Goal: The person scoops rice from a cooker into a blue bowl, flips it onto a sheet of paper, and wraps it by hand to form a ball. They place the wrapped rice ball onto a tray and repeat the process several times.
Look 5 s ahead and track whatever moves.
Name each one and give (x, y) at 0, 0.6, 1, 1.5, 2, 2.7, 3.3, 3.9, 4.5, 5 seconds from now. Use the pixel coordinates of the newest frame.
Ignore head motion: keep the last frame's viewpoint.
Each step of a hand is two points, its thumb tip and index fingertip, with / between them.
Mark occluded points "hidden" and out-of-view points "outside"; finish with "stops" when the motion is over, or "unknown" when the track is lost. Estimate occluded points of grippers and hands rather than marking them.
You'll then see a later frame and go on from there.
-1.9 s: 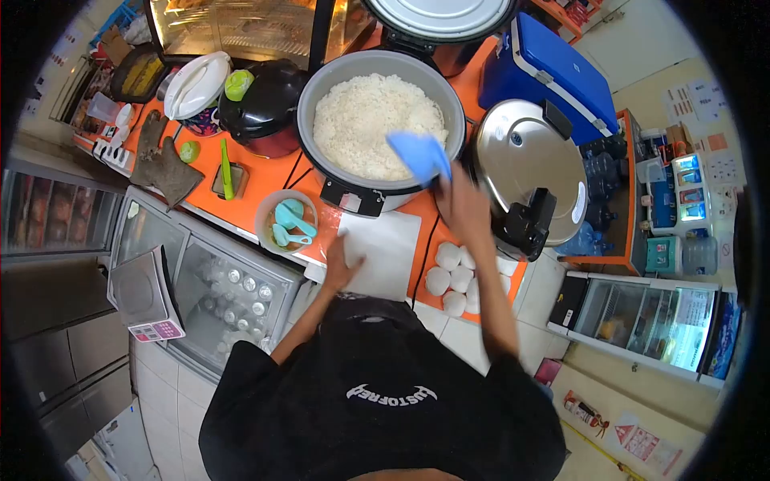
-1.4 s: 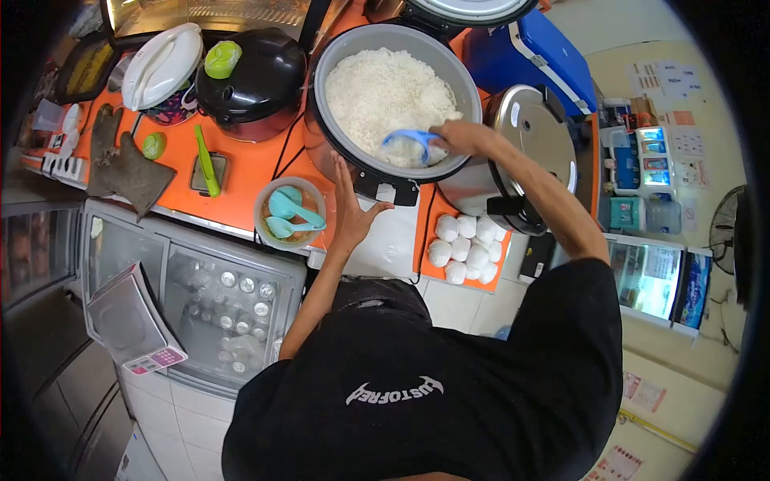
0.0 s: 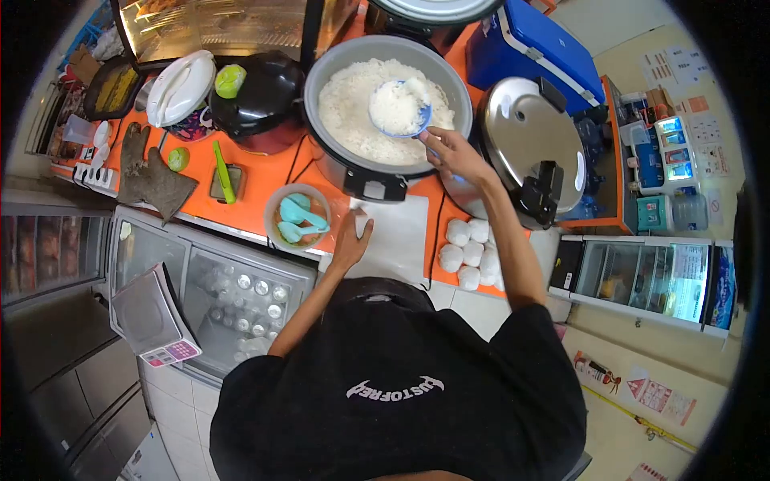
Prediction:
blue plastic rice scoop: (402, 111) (425, 243) (437, 223) (392, 230) (391, 236) (419, 243) (416, 241) (393, 235) (444, 231) (432, 191)
molded white rice portion: (397, 107) (424, 242) (437, 223) hidden hidden (404, 240) stops
left hand: (375, 228)/(354, 200) (382, 274)/(367, 246) (391, 271)/(376, 249) (385, 271)/(382, 256) (382, 269)/(366, 247) (371, 258)/(369, 239) (404, 209)/(421, 200) (384, 219)/(401, 207) (367, 227)/(365, 206) (372, 213)/(365, 200)
right hand: (419, 139)/(413, 150) (438, 265)/(433, 267) (446, 246)/(441, 251) (412, 249)/(412, 228) (415, 262)/(411, 236) (428, 265)/(439, 250) (415, 265)/(433, 251) (407, 263)/(406, 241) (436, 257)/(451, 241) (396, 217)/(396, 202)

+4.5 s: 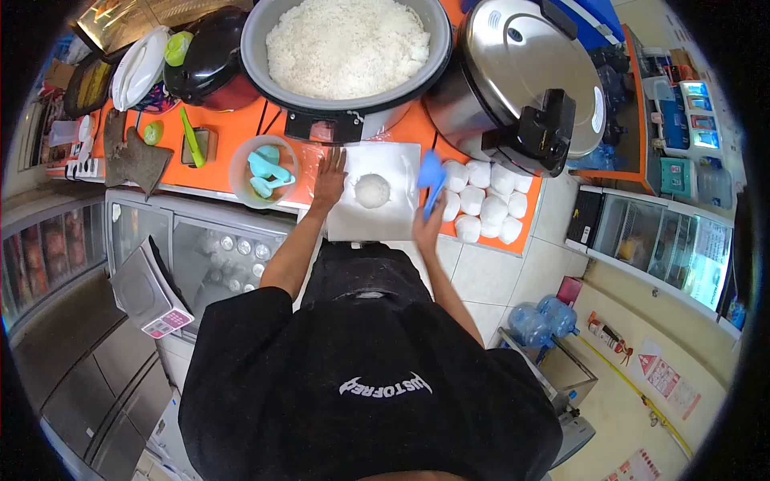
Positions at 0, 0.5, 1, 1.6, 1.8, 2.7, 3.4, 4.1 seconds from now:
blue plastic rice scoop: (431, 174) (418, 128) stops
white wrapping paper sheet: (373, 192) (372, 192) (371, 194) (373, 197) (371, 196) (379, 213) (378, 211) (372, 194)
left hand: (346, 173)/(342, 150) (346, 158)/(338, 144) (338, 152)/(336, 151) (355, 172)/(363, 164) (330, 182)/(343, 177) (381, 240)/(373, 203) (364, 211)/(368, 206) (378, 187)/(373, 179)
right hand: (421, 206)/(438, 186) (375, 161)/(375, 144) (393, 157)/(398, 156) (397, 188)/(394, 178) (403, 203)/(402, 199) (396, 205)/(410, 192) (409, 137)/(415, 119) (392, 188)/(392, 170)

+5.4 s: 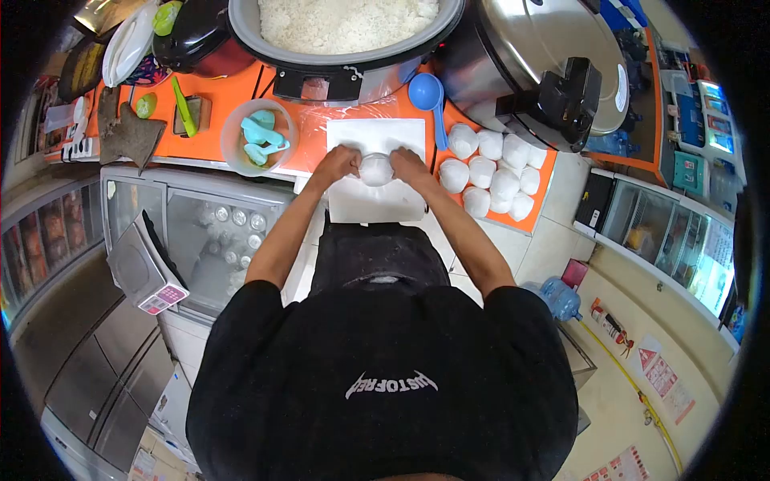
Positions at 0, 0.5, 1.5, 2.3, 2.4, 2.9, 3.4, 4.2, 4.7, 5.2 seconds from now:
blue plastic rice scoop: (425, 93) (425, 93) (425, 93) (425, 93) (425, 93) (420, 99) outside (326, 32) (295, 37) (383, 16)
white wrapping paper sheet: (375, 170) (363, 173) (454, 207) (552, 165) stops
left hand: (358, 173)/(358, 161) (355, 159)/(357, 155) (482, 213)/(470, 189) (383, 192)/(377, 170) (366, 185)/(358, 162) (363, 180)/(352, 146) (333, 131)/(272, 91) (320, 101)/(262, 62) (318, 108)/(265, 70) (359, 179)/(353, 153)
right hand: (398, 164)/(394, 162) (364, 198)/(372, 194) (507, 229)/(518, 227) (561, 167)/(568, 175) (562, 170)/(561, 169) (429, 118)/(440, 124) outside (341, 17)/(355, 7) (307, 32)/(327, 32) (389, 66)/(373, 73)

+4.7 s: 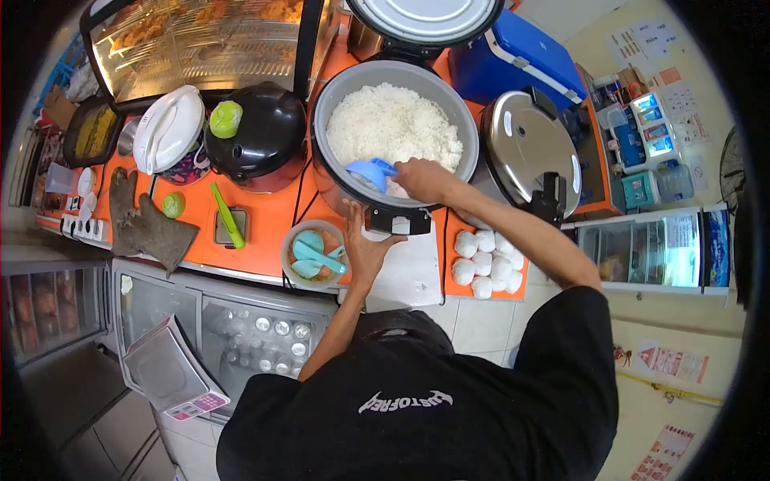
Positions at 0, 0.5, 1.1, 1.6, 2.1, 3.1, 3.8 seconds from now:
blue plastic rice scoop: (369, 176) (458, 178) (405, 268) (449, 232) (435, 212) stops
silver rice cooker lid: (537, 154) (537, 154) (537, 154) (537, 154) (535, 159) (581, 89) (587, 117)
molded white rice portion: hidden (457, 173) (420, 241) (403, 271) stops
left hand: (403, 239)/(352, 203) (405, 287)/(396, 266) (396, 302)/(376, 269) (376, 252)/(370, 234) (376, 256)/(372, 236) (380, 253)/(370, 239) (404, 262)/(389, 238)
right hand: (395, 180)/(405, 179) (478, 222)/(462, 222) (428, 289)/(420, 271) (453, 254)/(459, 236) (558, 218)/(563, 209) (640, 43)/(635, 36) (656, 125)/(643, 104)

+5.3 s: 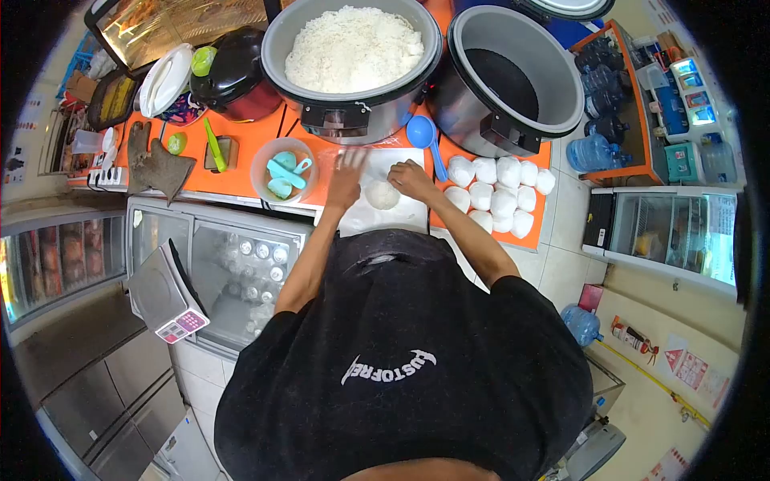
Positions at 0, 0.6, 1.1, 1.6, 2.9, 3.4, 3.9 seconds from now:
white wrapping paper sheet: (381, 195) (384, 197) (387, 199) (386, 205) (382, 203) (380, 194) (385, 213)
left hand: (355, 179)/(369, 151) (354, 177)/(358, 160) (385, 205)/(386, 179) (385, 220)/(382, 190) (383, 192)/(377, 183) (365, 193)/(367, 181) (370, 219)/(370, 212)
right hand: (391, 182)/(391, 178) (381, 169)/(372, 152) (400, 196)/(397, 189) (411, 188)/(414, 173) (386, 194)/(387, 170) (398, 186)/(387, 174) (405, 216)/(401, 202)

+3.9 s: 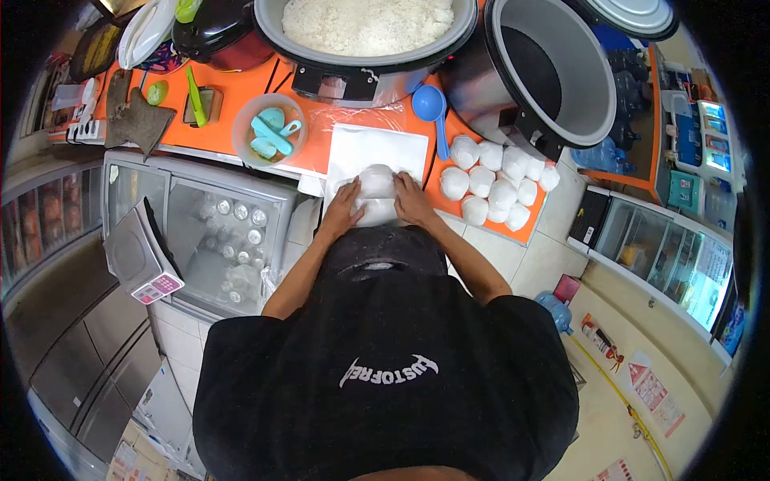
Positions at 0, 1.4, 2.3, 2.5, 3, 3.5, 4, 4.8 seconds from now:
blue plastic rice scoop: (428, 105) (428, 105) (428, 105) (428, 105) (437, 106) outside (340, 39) (319, 37)
white wrapping paper sheet: (377, 188) (387, 168) (540, 200) stops
left hand: (359, 193)/(360, 185) (378, 143)/(400, 159) (389, 186)/(383, 159) (387, 172)/(378, 146) (359, 166)/(353, 143) (343, 105)/(274, 56) unknown
right hand: (398, 194)/(396, 178) (408, 181)/(423, 182) (546, 201)/(543, 205) (566, 199)/(568, 199) (437, 127)/(443, 134) outside (362, 25)/(382, 25) (341, 37)/(359, 38)

